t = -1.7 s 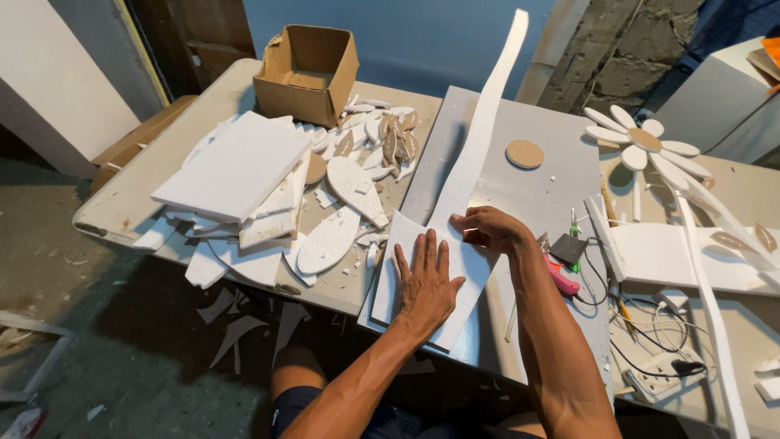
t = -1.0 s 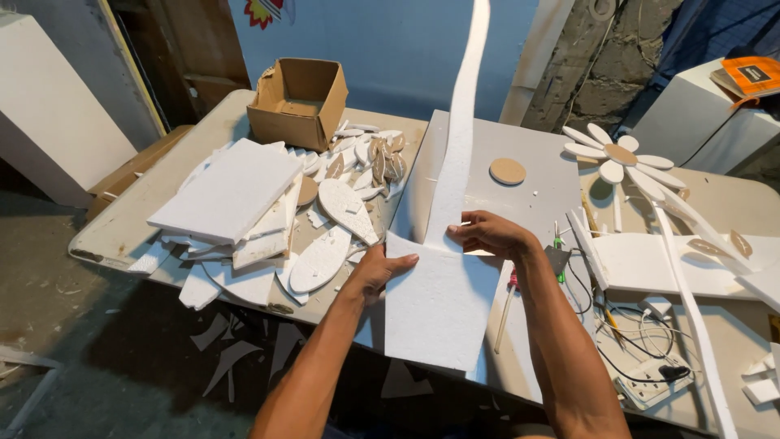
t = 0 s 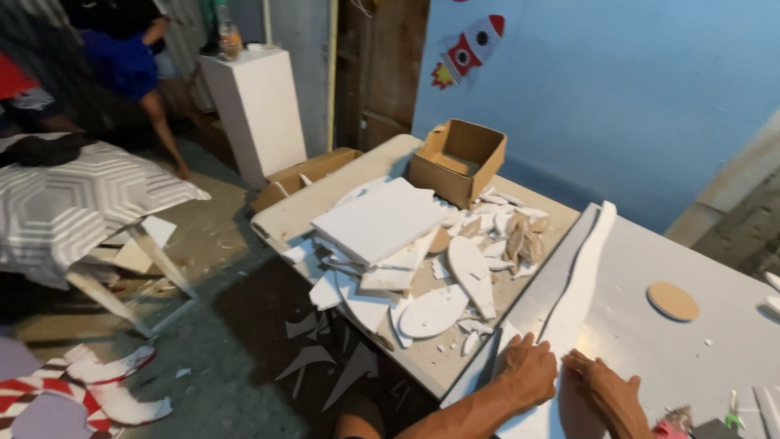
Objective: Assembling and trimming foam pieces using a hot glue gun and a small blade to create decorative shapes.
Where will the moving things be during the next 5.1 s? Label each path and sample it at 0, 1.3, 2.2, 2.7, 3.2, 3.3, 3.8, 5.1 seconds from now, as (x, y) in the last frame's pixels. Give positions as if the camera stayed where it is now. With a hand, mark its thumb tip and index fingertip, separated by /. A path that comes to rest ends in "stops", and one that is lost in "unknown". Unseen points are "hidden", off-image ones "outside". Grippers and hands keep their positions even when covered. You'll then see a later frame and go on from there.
rectangular white foam slab: (379, 218) (379, 218) (377, 209) (385, 215) (382, 201) (378, 172) (413, 137) (468, 145)
left hand: (554, 375)/(549, 368) (543, 349)/(536, 348) (404, 212)/(401, 216) (371, 216)/(357, 216) (368, 215)/(367, 230) (364, 190)/(369, 207) (395, 154)/(395, 175) (373, 227)/(343, 215)
right hand: (552, 390)/(575, 357) (571, 375)/(562, 358) (569, 377)/(565, 362) (572, 381)/(565, 366) (570, 377)/(565, 364) (572, 376)/(566, 363) (567, 371)/(565, 361) (563, 368)/(566, 363)

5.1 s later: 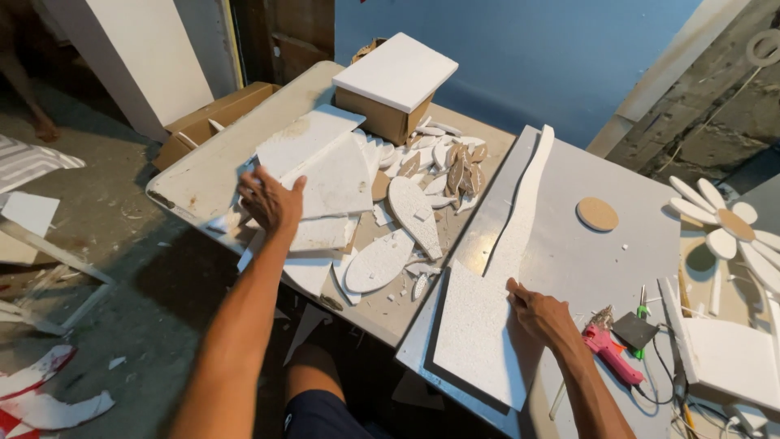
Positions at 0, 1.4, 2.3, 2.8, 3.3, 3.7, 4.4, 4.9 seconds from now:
white foam pot shape with long wavy stem: (491, 283) (498, 287) (543, 271) (684, 226) (690, 239) (659, 235) (636, 246) (636, 246)
white foam sheet with curved leaf outline: (333, 180) (375, 205) (437, 220) (535, 243) (611, 300) (613, 288) (565, 309) (548, 317)
left hand: (303, 182)/(263, 172) (336, 233)/(345, 238) (397, 256)/(398, 257) (474, 283)/(465, 275) (500, 322)/(490, 299) (485, 322)/(482, 313) (520, 265)/(486, 263) (508, 279)/(490, 274)
right hand: (513, 300)/(514, 293) (521, 296)/(532, 294) (556, 274)/(561, 280) (689, 239)/(686, 252) (688, 240)/(684, 253) (656, 231)/(651, 248) (576, 291)/(571, 287) (647, 310)/(660, 319)

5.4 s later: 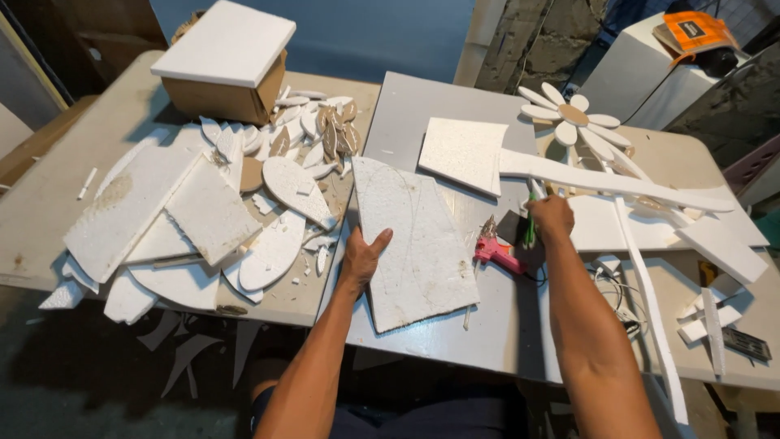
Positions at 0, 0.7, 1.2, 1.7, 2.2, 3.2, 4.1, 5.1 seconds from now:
white foam sheet with curved leaf outline: (411, 246) (414, 256) (405, 263) (405, 261) (405, 263) (403, 263) (399, 262) (394, 262)
small green-handled knife: (531, 217) (447, 174) (418, 180) (400, 189) (401, 189) (400, 195) (399, 201) (397, 212)
left hand: (391, 230)/(379, 226) (397, 243)/(383, 226) (390, 221)/(373, 220) (379, 223)/(365, 220) stops
right hand: (530, 204)/(540, 208) (450, 184)/(450, 180) (430, 191)/(427, 186) (416, 194)/(411, 192) (418, 195)/(411, 192) (414, 206)/(413, 206) (419, 211)/(414, 215) (413, 223)/(408, 222)

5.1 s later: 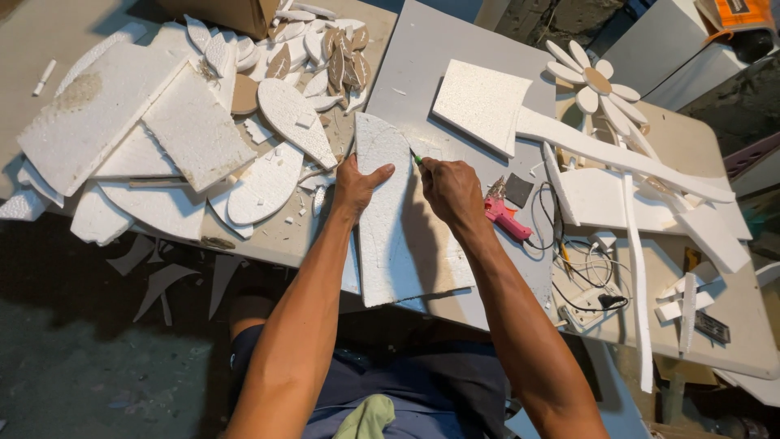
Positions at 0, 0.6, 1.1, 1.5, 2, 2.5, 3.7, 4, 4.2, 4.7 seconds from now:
white foam sheet with curved leaf outline: (400, 213) (399, 211) (397, 191) (392, 190) (392, 191) (392, 191) (392, 178) stops
small green-handled knife: (417, 159) (418, 174) (413, 158) (411, 158) (412, 161) (411, 174) (419, 149) (416, 164) (413, 172) (412, 171)
right hand: (427, 175)/(420, 173) (424, 194)/(420, 192) (417, 174)/(416, 170) (418, 175)/(416, 170) (417, 179)/(415, 177) (415, 190)/(413, 187) (428, 163)/(421, 163) (421, 182)/(421, 172) (418, 189)/(416, 179) (418, 185)/(412, 177)

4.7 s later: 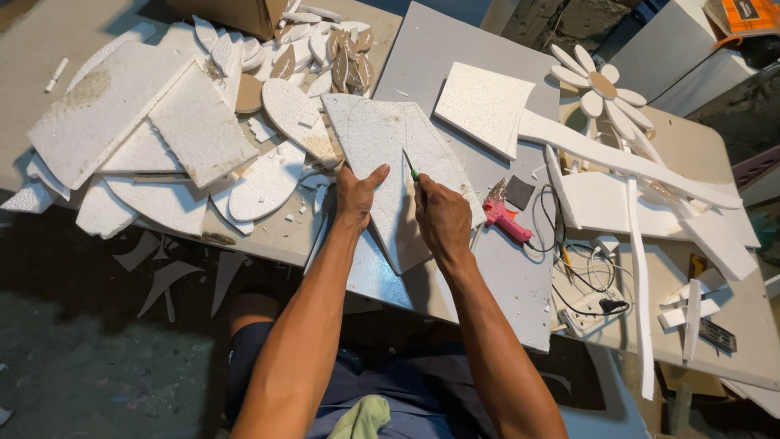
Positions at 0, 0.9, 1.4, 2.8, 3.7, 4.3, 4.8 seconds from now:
white foam sheet with curved leaf outline: (394, 182) (394, 178) (393, 177) (390, 155) (404, 136) (395, 132) (393, 134)
small green-handled knife: (413, 172) (409, 172) (408, 177) (409, 191) (413, 192) (410, 202) (407, 228)
left hand: (388, 171)/(367, 163) (384, 171)/(366, 163) (390, 170)/(368, 160) (388, 166)/(361, 153) (400, 179)/(382, 184) stops
right hand: (419, 186)/(414, 178) (414, 185)/(411, 181) (413, 189)/(411, 185) (411, 204)/(410, 202) (414, 203)/(413, 199) (412, 213)/(411, 218) (412, 244)/(411, 239)

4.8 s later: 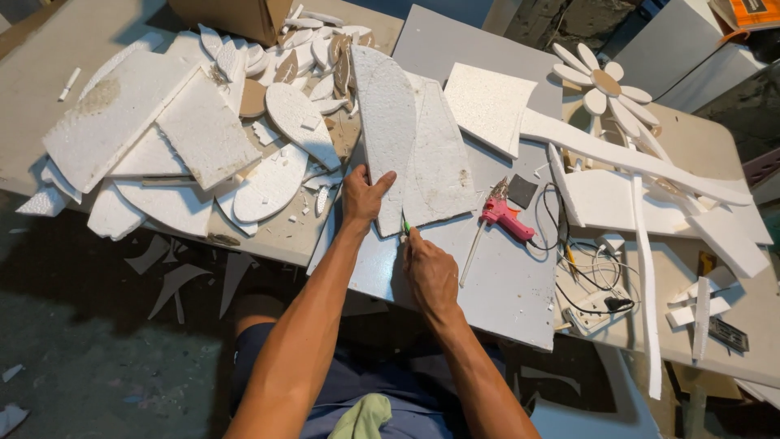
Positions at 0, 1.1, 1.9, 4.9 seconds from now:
small green-handled knife: (405, 227) (454, 231) (449, 174) (454, 180)
left hand: (393, 175)/(380, 180) (391, 165)/(380, 168) (392, 187)/(384, 182) (379, 175)/(379, 160)
right hand: (410, 243)/(409, 238) (438, 236)/(446, 233) (435, 170)/(432, 180) (434, 217)/(434, 190)

